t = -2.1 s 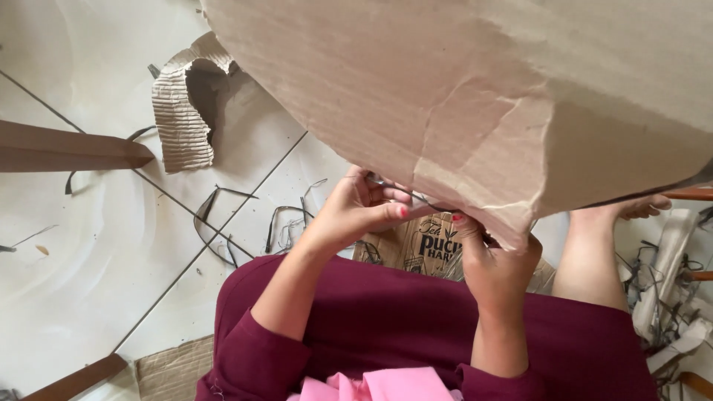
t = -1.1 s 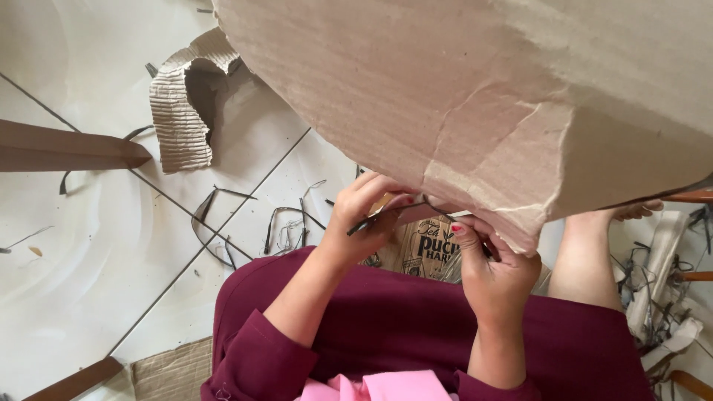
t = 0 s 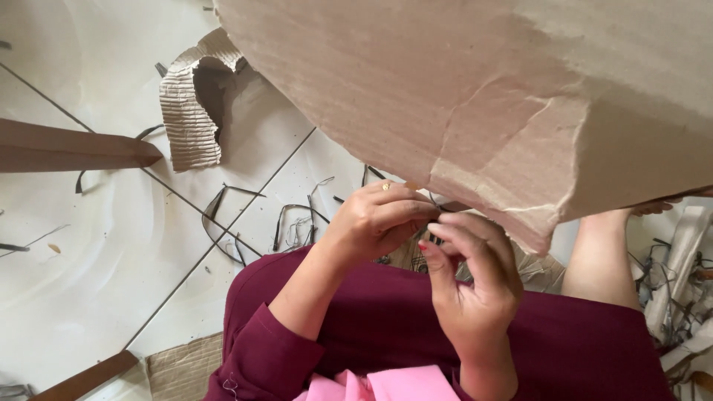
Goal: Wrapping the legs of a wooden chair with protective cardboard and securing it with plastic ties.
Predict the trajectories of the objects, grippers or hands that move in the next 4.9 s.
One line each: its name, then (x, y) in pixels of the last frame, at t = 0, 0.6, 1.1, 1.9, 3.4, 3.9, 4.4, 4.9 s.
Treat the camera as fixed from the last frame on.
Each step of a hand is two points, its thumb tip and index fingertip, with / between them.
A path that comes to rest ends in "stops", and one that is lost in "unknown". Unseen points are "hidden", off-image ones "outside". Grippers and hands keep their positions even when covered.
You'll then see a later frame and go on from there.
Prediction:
dark plastic tie: (435, 203) (440, 204) (433, 203) (429, 206) (446, 212) stops
dark plastic tie: hidden hidden hidden hidden hidden (389, 259) (420, 268) (420, 223)
left hand: (427, 219)/(436, 211) (428, 200)/(428, 198) (424, 210)/(429, 200) (422, 217)/(395, 191) (356, 207)/(359, 184) (363, 287)/(371, 291) (384, 255)/(383, 239) (404, 227)/(403, 184)
right hand: (430, 241)/(433, 234) (444, 209)/(442, 211) (449, 208)/(441, 209) (439, 218)/(438, 216) (417, 265)/(412, 258) (404, 280)/(405, 251) (458, 287)/(456, 283) (441, 217)/(446, 198)

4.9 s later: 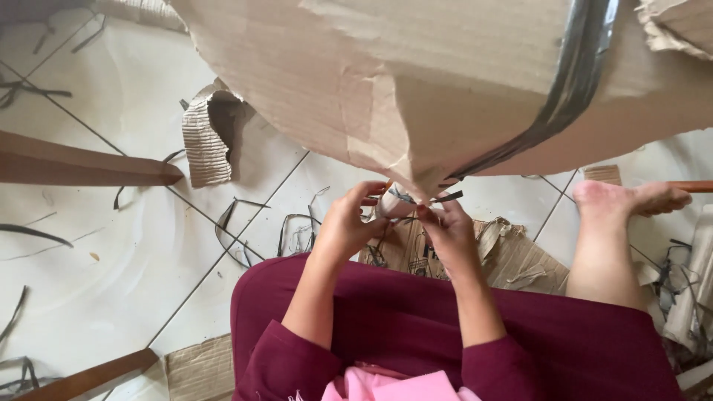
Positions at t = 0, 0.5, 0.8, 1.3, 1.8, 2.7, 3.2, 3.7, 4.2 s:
dark plastic tie: (403, 219) (416, 219) (422, 218) (471, 199) (431, 190) (420, 218) (418, 224) (409, 218) (404, 218)
left hand: (387, 223)/(385, 185) (374, 217)/(371, 180) (371, 214)/(368, 179) (367, 187)/(364, 161) (386, 167)/(392, 172) (405, 222)/(401, 218) (402, 224)/(406, 221) (398, 225)/(404, 224) (394, 227)/(397, 226)
right hand: (422, 213)/(429, 198) (439, 238)/(438, 236) (454, 245)/(459, 241) (520, 217)/(518, 213) (448, 189)/(446, 187) (425, 239)/(420, 238) (406, 242)/(403, 236) (409, 233)/(412, 225) (406, 224)/(407, 221)

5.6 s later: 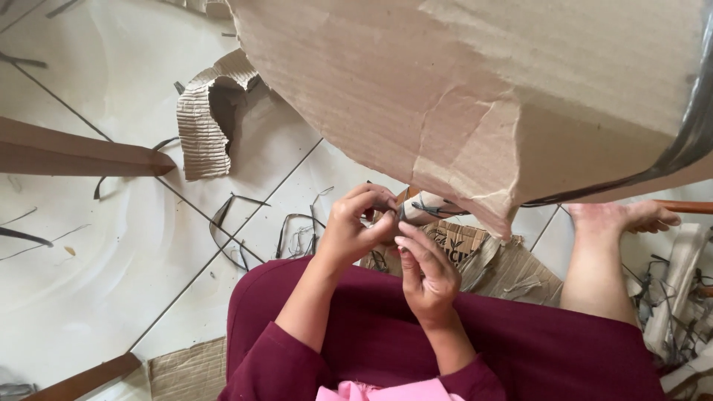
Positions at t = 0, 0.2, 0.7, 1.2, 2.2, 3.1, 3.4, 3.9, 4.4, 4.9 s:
dark plastic tie: (400, 215) (404, 212) (411, 215) (410, 217) (416, 223) (407, 212) (408, 207) (406, 214) stops
left hand: (393, 214)/(397, 211) (395, 205)/(398, 202) (393, 202)/(399, 196) (397, 214)/(396, 201) (407, 224)/(411, 223) (404, 222)/(403, 212) (407, 225)/(394, 219) (400, 229)/(381, 203) stops
right hand: (406, 247)/(400, 239) (420, 244)/(410, 246) (426, 229)/(420, 228) (421, 221)/(419, 226) (405, 242)/(401, 242) (421, 223)/(414, 221) (421, 223)/(412, 219) (410, 226)/(408, 226) (411, 225)/(411, 228) (407, 230)/(410, 231)

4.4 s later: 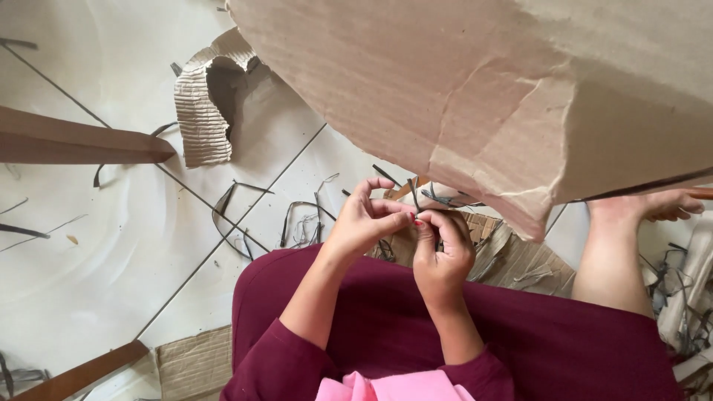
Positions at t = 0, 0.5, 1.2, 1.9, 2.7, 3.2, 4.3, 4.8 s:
dark plastic tie: (293, 204) (293, 204) (293, 204) (293, 204) (337, 224) (415, 241) (449, 220) (411, 191)
thin black plastic strand: hidden hidden (365, 238) (403, 224) (391, 255) stops
left hand: (412, 218)/(393, 188) (410, 221)/(392, 191) (355, 177)/(341, 162) (370, 219)/(373, 213) (320, 182)/(329, 168) (380, 234)/(380, 245) (373, 193)/(377, 196) (403, 165)/(411, 167)
right hand: (420, 215)/(420, 218) (416, 219)/(420, 220) (404, 242)/(406, 240) (415, 240)/(420, 240) (359, 244)/(363, 232) (447, 246)/(447, 242) (515, 238)/(516, 233) (442, 193)/(443, 191)

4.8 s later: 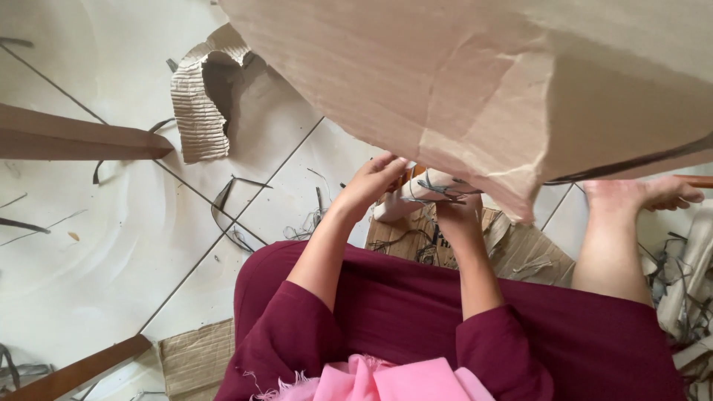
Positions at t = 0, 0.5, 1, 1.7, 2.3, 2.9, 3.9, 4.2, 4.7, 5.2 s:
dark plastic tie: (410, 178) (411, 197) (405, 235) (415, 229) (403, 213) (393, 212) (390, 205) (390, 204) (400, 208) (403, 210)
left hand: (402, 156)/(411, 158) (401, 186)/(410, 174) (374, 228)/(379, 227) (406, 229)/(414, 231) (403, 211)/(404, 210) (387, 195)/(381, 200) (387, 201)/(387, 198) (381, 184)/(382, 188) (389, 169)/(395, 174) (402, 194)/(390, 186)
right hand: (441, 182)/(442, 181) (439, 198)/(435, 199) (425, 222)/(424, 216) (410, 238)/(416, 225) (403, 225)/(401, 223) (397, 228)/(392, 227) (408, 226)/(410, 213) (420, 224)/(420, 217) (425, 226)/(421, 221) (430, 219)/(427, 214)

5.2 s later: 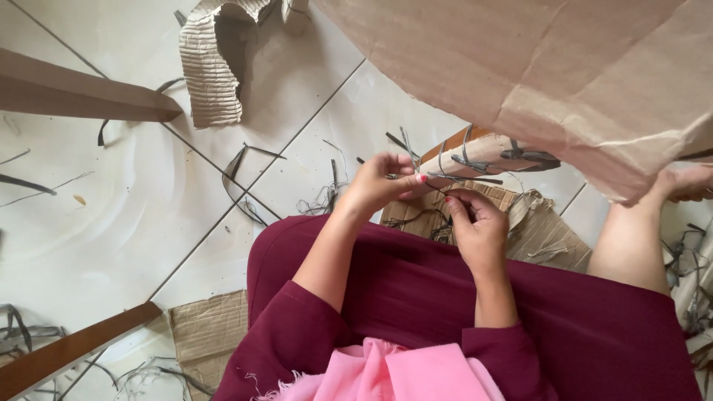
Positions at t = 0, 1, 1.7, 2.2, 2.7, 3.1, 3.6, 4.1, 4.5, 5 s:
dark plastic tie: (431, 186) (431, 196) (426, 186) (421, 173) (418, 180) (415, 174) (418, 176) (420, 182) (413, 181) (413, 181)
left hand: (424, 170)/(409, 161) (424, 183)/(425, 179) (425, 188)/(428, 188) (419, 183)/(417, 182) (415, 197)/(418, 175) (410, 194)/(407, 154) (412, 196)/(401, 162) (405, 187)/(392, 164) (417, 281)/(405, 268) (440, 286)/(432, 278)
right hand: (451, 198)/(448, 192) (440, 216)/(440, 210) (424, 194)/(428, 192) (433, 191)/(427, 188) (433, 190)/(425, 187) (421, 191)/(423, 193) (418, 195)/(426, 189) (458, 190)/(478, 188) (449, 254)/(454, 244) (453, 278)/(457, 272)

